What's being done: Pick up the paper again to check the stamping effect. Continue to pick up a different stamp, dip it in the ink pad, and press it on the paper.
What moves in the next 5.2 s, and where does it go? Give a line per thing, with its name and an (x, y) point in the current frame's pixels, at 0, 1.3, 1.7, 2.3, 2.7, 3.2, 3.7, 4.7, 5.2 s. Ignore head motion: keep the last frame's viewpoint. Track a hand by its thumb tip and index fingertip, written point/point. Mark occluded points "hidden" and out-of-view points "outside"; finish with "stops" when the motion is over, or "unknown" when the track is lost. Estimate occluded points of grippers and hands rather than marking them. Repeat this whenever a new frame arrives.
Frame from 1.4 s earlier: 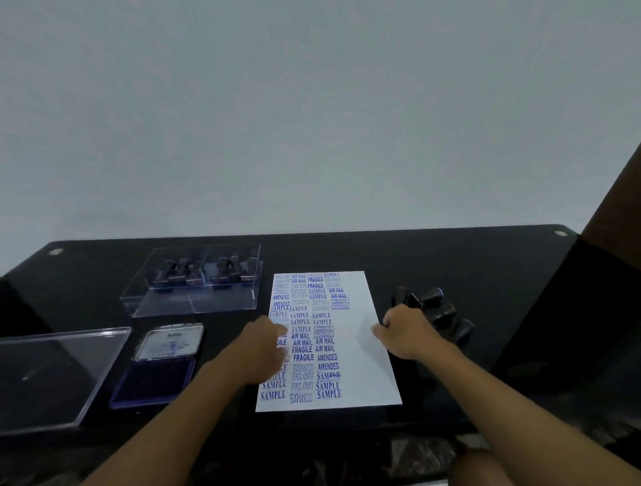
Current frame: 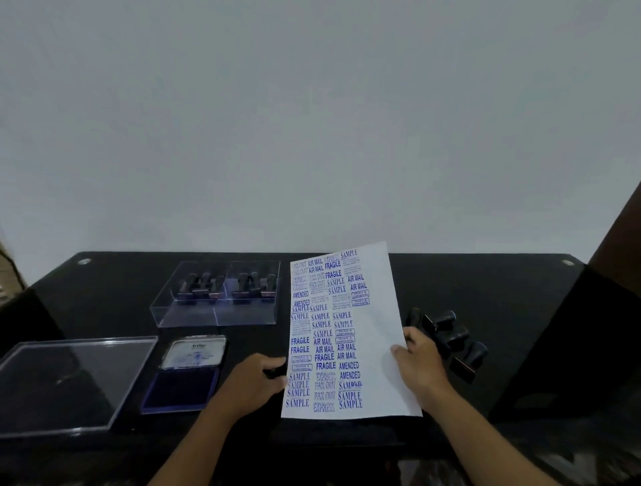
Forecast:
white stamped paper sheet: (346, 336) (341, 245) (338, 303) (336, 356) (335, 358) (333, 351) stops
black rubber stamp with blue top: (268, 286) (268, 286) (268, 286) (268, 286) (268, 286) (268, 286) (268, 282) (266, 275) (262, 260)
left hand: (286, 377)/(289, 355) (268, 295)/(272, 282) (272, 346)/(276, 336) (277, 381)/(275, 364) (278, 385)/(271, 361) (249, 323)/(246, 309) (235, 288)/(233, 273) (231, 292)/(232, 274) (234, 287)/(233, 276)
right hand: (394, 351)/(387, 344) (397, 271)/(395, 261) (388, 323)/(384, 313) (380, 367)/(383, 344) (380, 364)/(381, 351) (337, 325)/(341, 311) (263, 274)/(264, 273) (259, 269)/(264, 265) (254, 256)/(257, 253)

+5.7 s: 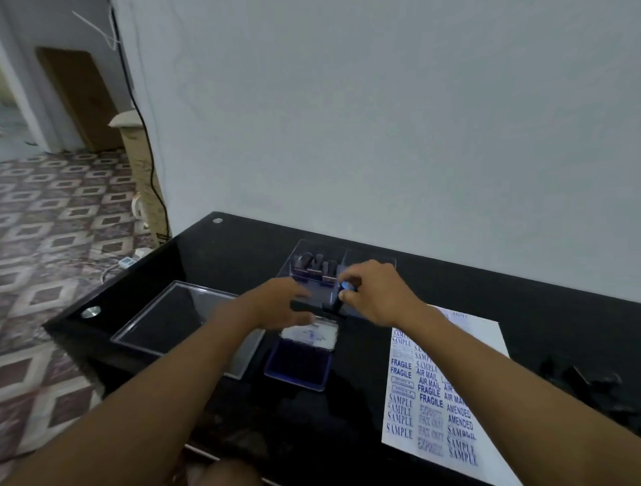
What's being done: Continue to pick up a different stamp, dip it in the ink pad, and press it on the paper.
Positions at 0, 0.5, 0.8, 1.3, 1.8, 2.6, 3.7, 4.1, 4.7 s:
black rubber stamp with blue top: (346, 296) (304, 347) (303, 344) (301, 348) (306, 355) (497, 359) (484, 360) stops
left hand: (314, 316)/(310, 299) (265, 382)/(289, 336) (266, 381)/(289, 339) (267, 382)/(290, 338) (265, 383)/(287, 343) (422, 403)/(426, 344) (423, 404)/(424, 348) (423, 404)/(425, 351) (423, 403)/(423, 353)
right hand: (341, 288)/(339, 282) (304, 344)/(309, 349) (309, 334)/(314, 342) (305, 340)/(307, 345) (308, 346)/(307, 346) (501, 356)/(519, 368) (486, 357)/(500, 370) (491, 353)/(490, 361) (495, 360)/(499, 368)

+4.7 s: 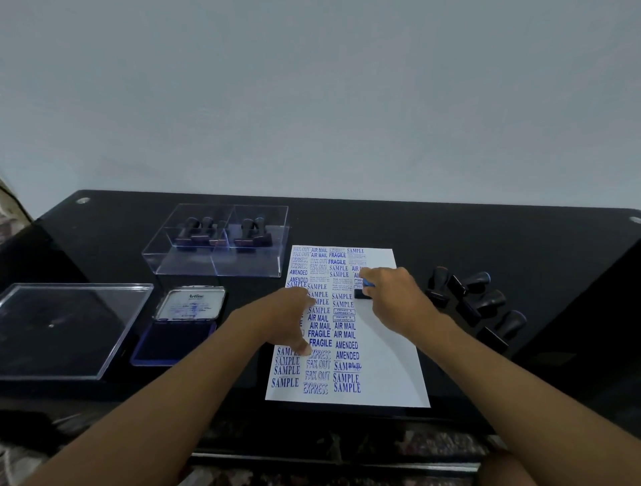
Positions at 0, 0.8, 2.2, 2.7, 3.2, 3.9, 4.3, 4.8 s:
black rubber stamp with blue top: (367, 290) (346, 265) (140, 334) (193, 311) (370, 293) stops
left hand: (312, 347)/(315, 297) (293, 337)/(299, 284) (141, 377)/(165, 321) (170, 361)/(188, 299) (297, 348)/(304, 294) (298, 347)/(301, 296) (299, 345)/(303, 295) (296, 348)/(302, 304)
right hand: (380, 287)/(378, 295) (351, 253)/(349, 255) (171, 324)/(166, 326) (209, 301)/(212, 300) (378, 288)/(389, 296) (377, 295)/(388, 302) (379, 289)/(380, 298) (378, 289)/(381, 299)

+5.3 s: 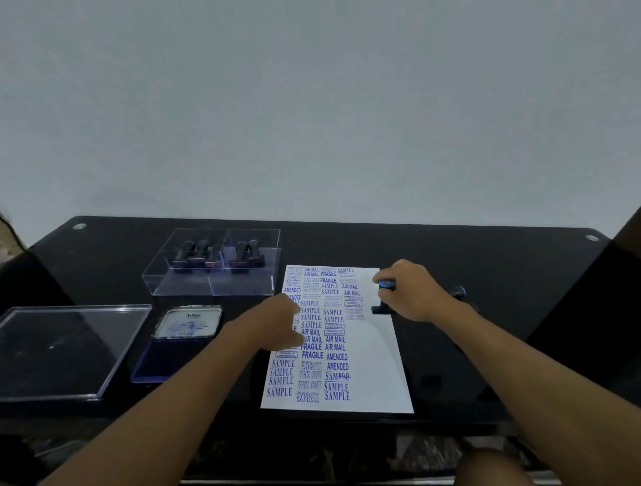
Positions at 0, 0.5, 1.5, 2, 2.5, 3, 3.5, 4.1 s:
black rubber stamp with blue top: (385, 298) (431, 329) (442, 337) stops
black rubber stamp with blue top: (254, 253) (254, 253) (254, 253) (254, 253) (255, 253) (248, 227) (204, 295) (165, 350)
left hand: (305, 336)/(301, 309) (391, 355)/(387, 317) (278, 324)/(275, 321) (227, 266)/(223, 245) (227, 268)/(225, 246) (227, 268)/(223, 248) (165, 329)/(168, 299) (141, 387)/(166, 338)
right hand: (387, 289)/(383, 293) (438, 323)/(428, 318) (283, 288)/(283, 284) (251, 235)/(253, 240) (249, 246)/(255, 241) (246, 229)/(247, 216) (200, 297)/(194, 284) (162, 344)/(162, 336)

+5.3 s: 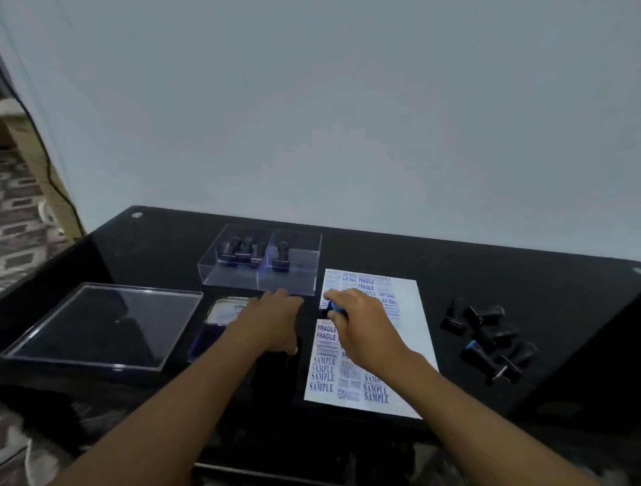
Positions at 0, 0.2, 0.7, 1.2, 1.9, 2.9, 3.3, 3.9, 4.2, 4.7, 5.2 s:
black rubber stamp with blue top: (330, 310) (384, 312) (403, 322) (398, 326) (396, 321) (396, 300) (295, 308) (223, 341) (220, 323) (227, 336) (360, 311)
left hand: (293, 353)/(299, 311) (346, 366)/(347, 329) (355, 367)/(358, 319) (356, 365)/(359, 318) (356, 365)/(360, 318) (358, 348)/(353, 306) (259, 352)/(261, 300) (194, 369)/(211, 333) (196, 365)/(211, 329) (194, 367)/(209, 332) (314, 356)/(313, 308)
right hand: (331, 308)/(323, 292) (389, 310)/(381, 295) (408, 319)/(418, 326) (403, 324)/(414, 331) (409, 316)/(401, 320) (398, 290)/(409, 302) (292, 300)/(296, 313) (221, 337)/(221, 333) (231, 316)/(229, 323) (226, 330)/(224, 329) (360, 306)/(362, 312)

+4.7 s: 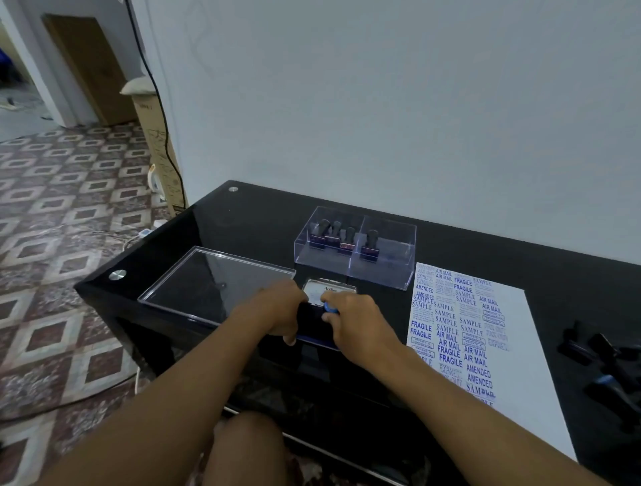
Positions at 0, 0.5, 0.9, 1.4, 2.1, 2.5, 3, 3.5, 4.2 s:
black rubber stamp with blue top: (327, 318) (488, 321) (545, 353) (531, 351) (523, 340) (528, 349) (547, 335) outside outside
left hand: (291, 341)/(303, 310) (412, 354)/(410, 304) (444, 366)/(440, 319) (440, 371)/(433, 323) (438, 368)/(432, 324) (441, 366)/(434, 325) (448, 350)/(432, 317) (552, 363)/(538, 331) outside
right hand: (326, 311)/(324, 310) (477, 312)/(478, 319) (536, 347)/(549, 357) (522, 346)/(536, 357) (523, 335)/(522, 342) (522, 345)/(532, 354) (537, 322)/(542, 333) outside outside

